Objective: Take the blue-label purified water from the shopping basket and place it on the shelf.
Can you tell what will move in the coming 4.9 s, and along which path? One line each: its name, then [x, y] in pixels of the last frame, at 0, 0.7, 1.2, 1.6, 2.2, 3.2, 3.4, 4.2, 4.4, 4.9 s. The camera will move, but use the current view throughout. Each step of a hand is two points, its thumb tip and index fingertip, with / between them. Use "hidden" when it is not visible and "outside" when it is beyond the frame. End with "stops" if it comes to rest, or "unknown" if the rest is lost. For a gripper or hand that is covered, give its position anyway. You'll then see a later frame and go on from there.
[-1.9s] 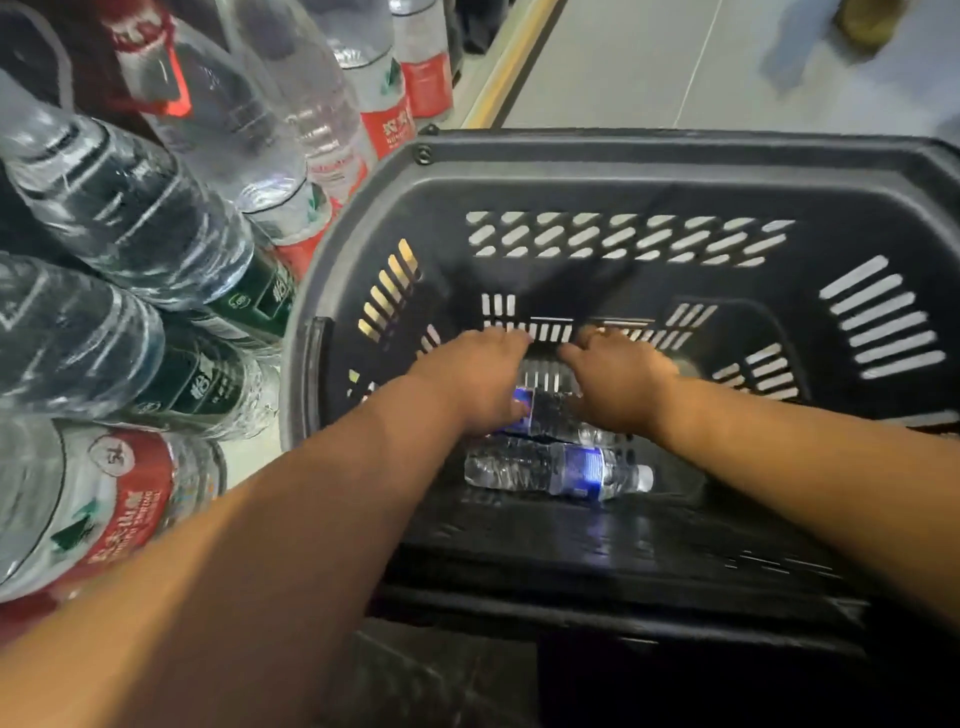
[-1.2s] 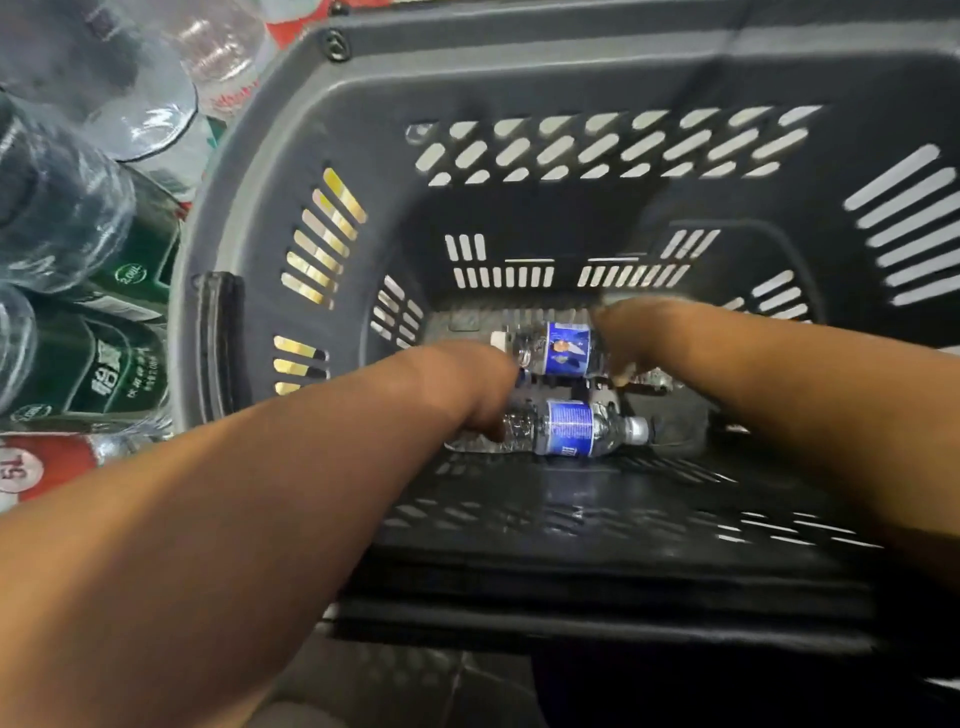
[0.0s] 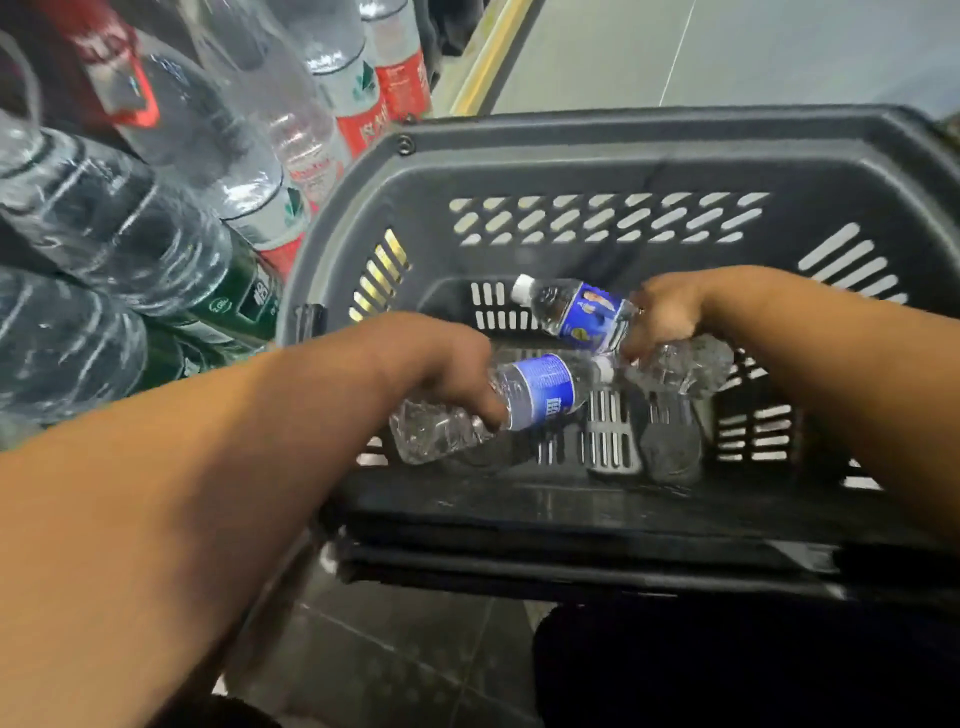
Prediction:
blue-label water bottle: [502, 402] [74, 461] hidden hidden hidden hidden hidden hidden hidden hidden
blue-label water bottle: [622, 330] [650, 63] hidden hidden hidden hidden hidden hidden hidden hidden
left hand: [502, 426]/[469, 402] [180, 457]/[203, 488] unknown
right hand: [621, 353]/[637, 346] [574, 186]/[575, 158] unknown

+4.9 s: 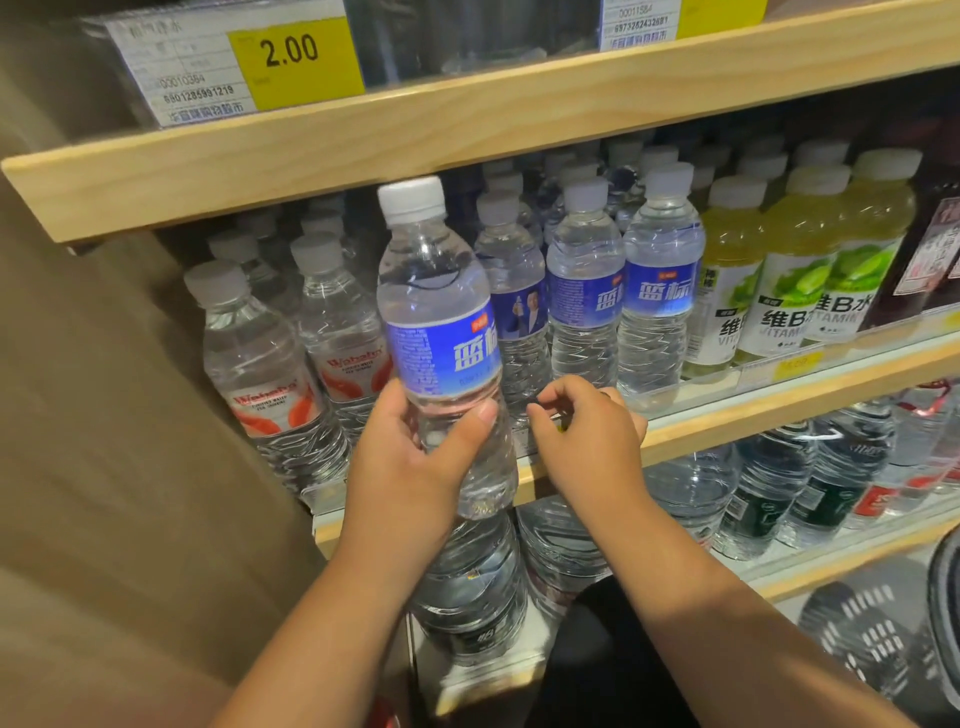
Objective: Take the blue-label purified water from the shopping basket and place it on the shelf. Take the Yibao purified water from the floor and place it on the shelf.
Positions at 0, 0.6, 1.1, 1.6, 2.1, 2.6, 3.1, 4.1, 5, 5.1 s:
blue-label water bottle: [446, 356] [455, 318] [452, 334] [450, 334] [445, 319] [445, 306] [448, 306] hidden hidden hidden
left hand: [502, 406]/[472, 369] [491, 364]/[457, 359] [481, 373]/[449, 392] [480, 406]/[428, 399] [470, 401]/[449, 404] [465, 398]/[447, 385] [476, 402]/[457, 402] outside unknown
right hand: [534, 397]/[537, 397] [540, 401]/[538, 387] [537, 394]/[538, 374] [518, 390]/[536, 373] [546, 390]/[532, 373] [537, 387]/[522, 358] [535, 401]/[534, 382] outside unknown

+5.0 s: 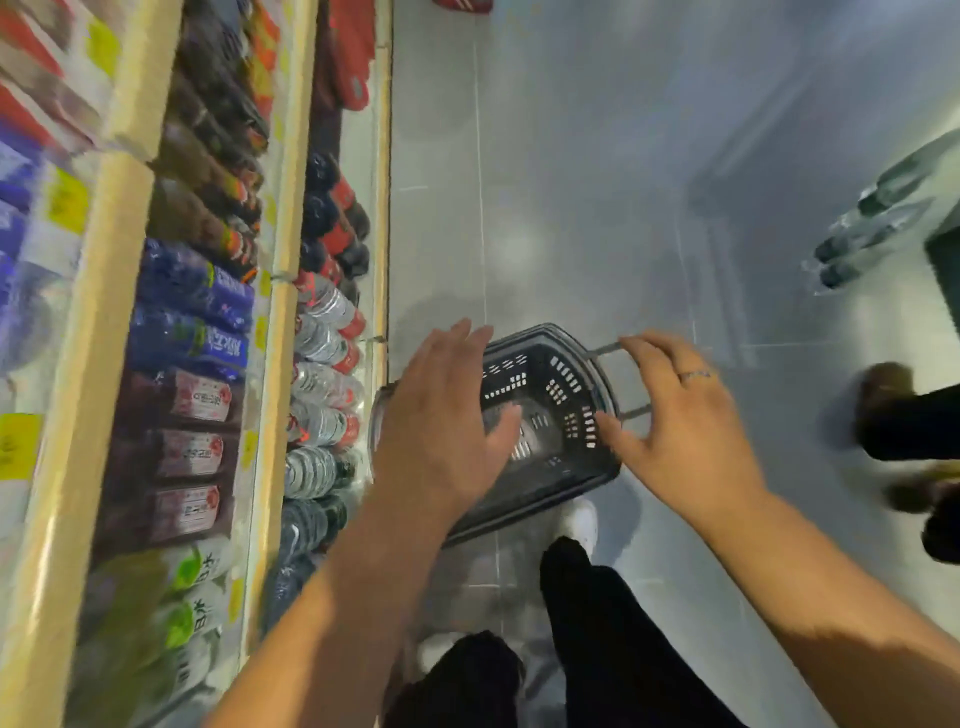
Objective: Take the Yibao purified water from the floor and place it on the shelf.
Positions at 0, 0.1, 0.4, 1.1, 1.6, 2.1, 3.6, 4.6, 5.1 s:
green-label Yibao water bottle: [843, 245] [843, 245] [843, 245] [843, 245] [843, 245] [843, 245] [857, 228] outside outside
green-label Yibao water bottle: [850, 270] [850, 270] [850, 270] [850, 270] [850, 270] [850, 270] [876, 245] outside outside
left hand: [519, 398]/[485, 318] [578, 397]/[546, 290] [840, 397]/[813, 211] outside outside outside [851, 236]/[861, 225] outside outside
right hand: [600, 414]/[624, 340] [665, 420]/[702, 331] [896, 444]/outside outside outside outside [854, 238]/[860, 250] outside outside

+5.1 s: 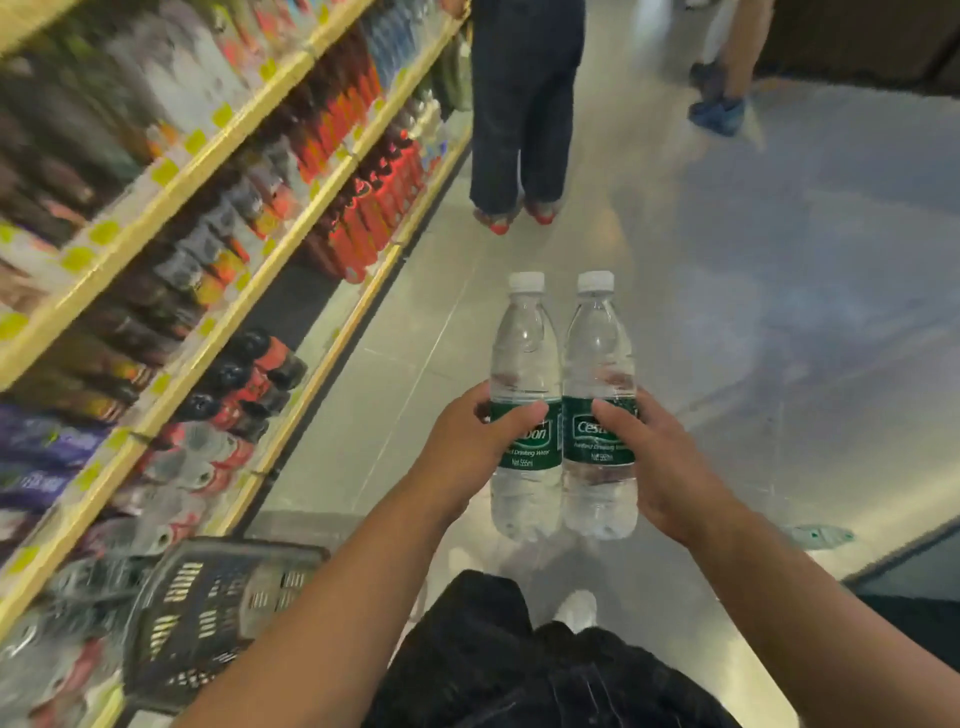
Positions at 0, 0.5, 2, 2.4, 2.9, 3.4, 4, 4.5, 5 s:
green-label Yibao water bottle: [526, 408] outside outside outside outside outside outside outside outside
green-label Yibao water bottle: [600, 407] [90, 677] outside outside outside outside outside outside outside
left hand: [532, 408]/[527, 389] outside outside outside outside outside outside outside outside
right hand: [583, 405]/[577, 385] [112, 639]/[115, 611] outside outside outside outside outside outside outside

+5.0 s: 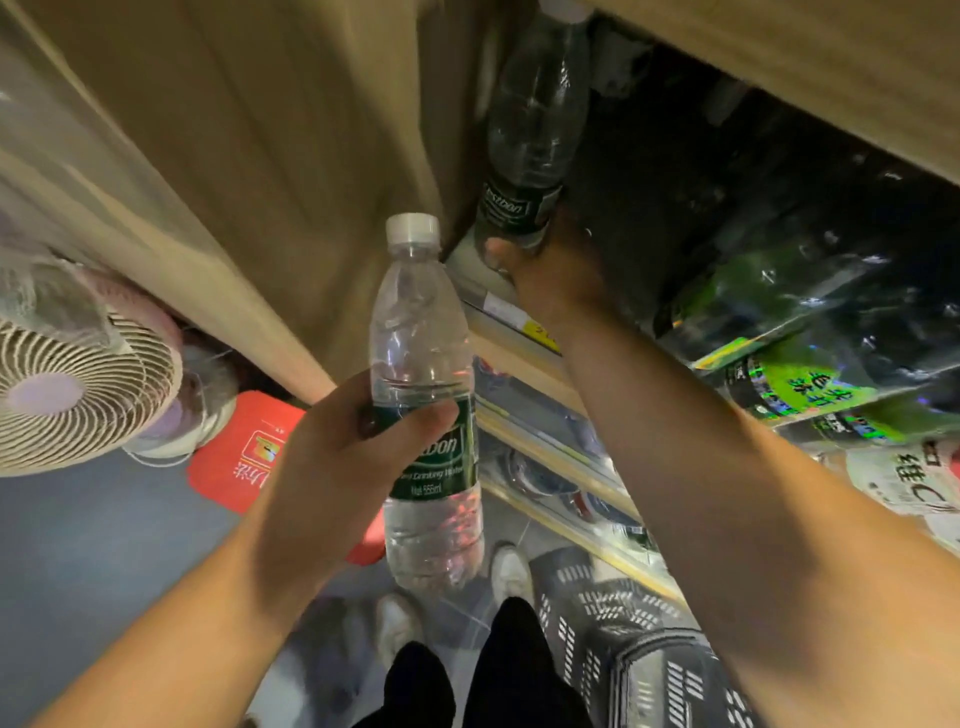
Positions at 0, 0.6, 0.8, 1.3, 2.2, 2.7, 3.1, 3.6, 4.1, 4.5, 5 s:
green-label Yibao water bottle: [426, 408] [427, 383] [427, 379] [486, 272] [599, 161] [621, 136] [616, 117] [618, 112] [609, 143] stops
green-label Yibao water bottle: [530, 143] [539, 102] [542, 95] [540, 69] [540, 69] [538, 104] [541, 90] [551, 83] [547, 107] stops
left hand: [448, 403]/[455, 383] [464, 402]/[464, 367] [456, 400]/[461, 365] [530, 294]/[520, 262] [578, 212]/[579, 162] [551, 212]/[514, 166] [547, 207]/[532, 158] [541, 207]/[530, 158] [519, 208]/[527, 142] [469, 317]/[477, 218] [675, 714]/[681, 568]
right hand: [491, 235]/[540, 189] [500, 178]/[550, 143] [505, 177]/[552, 139] [567, 225]/[570, 208] [537, 255]/[618, 183] [560, 216]/[634, 173] [555, 199]/[629, 162] [571, 194]/[634, 160] [566, 191]/[618, 161] [541, 336]/[613, 244] outside/[865, 642]

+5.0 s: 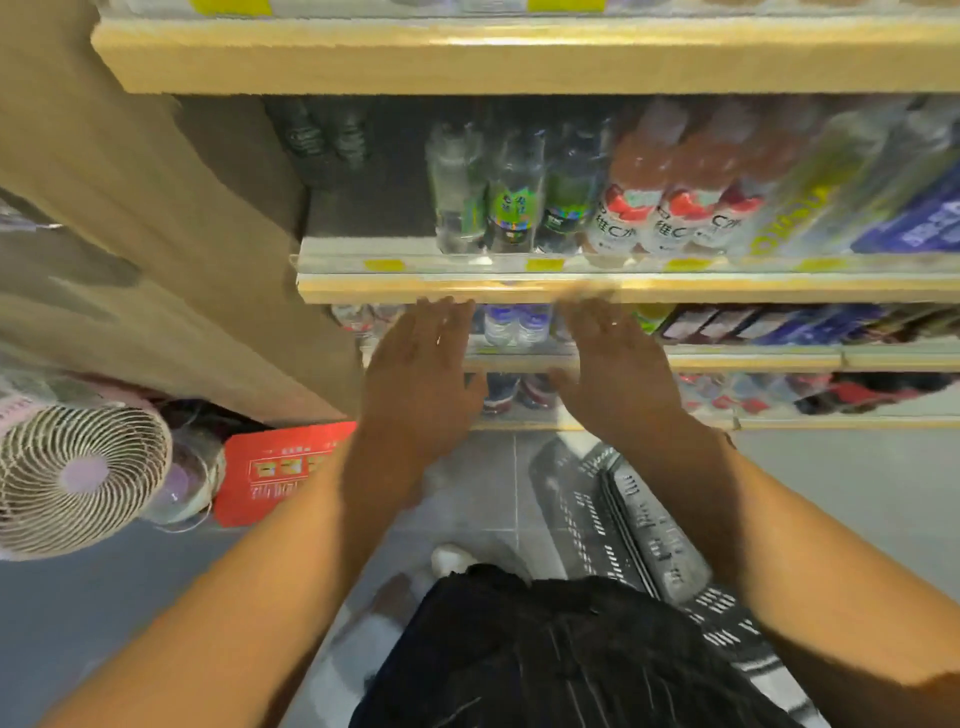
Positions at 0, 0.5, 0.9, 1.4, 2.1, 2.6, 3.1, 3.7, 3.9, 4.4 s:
left hand: [486, 382]/[469, 323] [917, 518]/[905, 430] outside outside outside outside unknown
right hand: [561, 377]/[576, 309] [955, 550]/outside outside outside outside outside outside outside outside outside

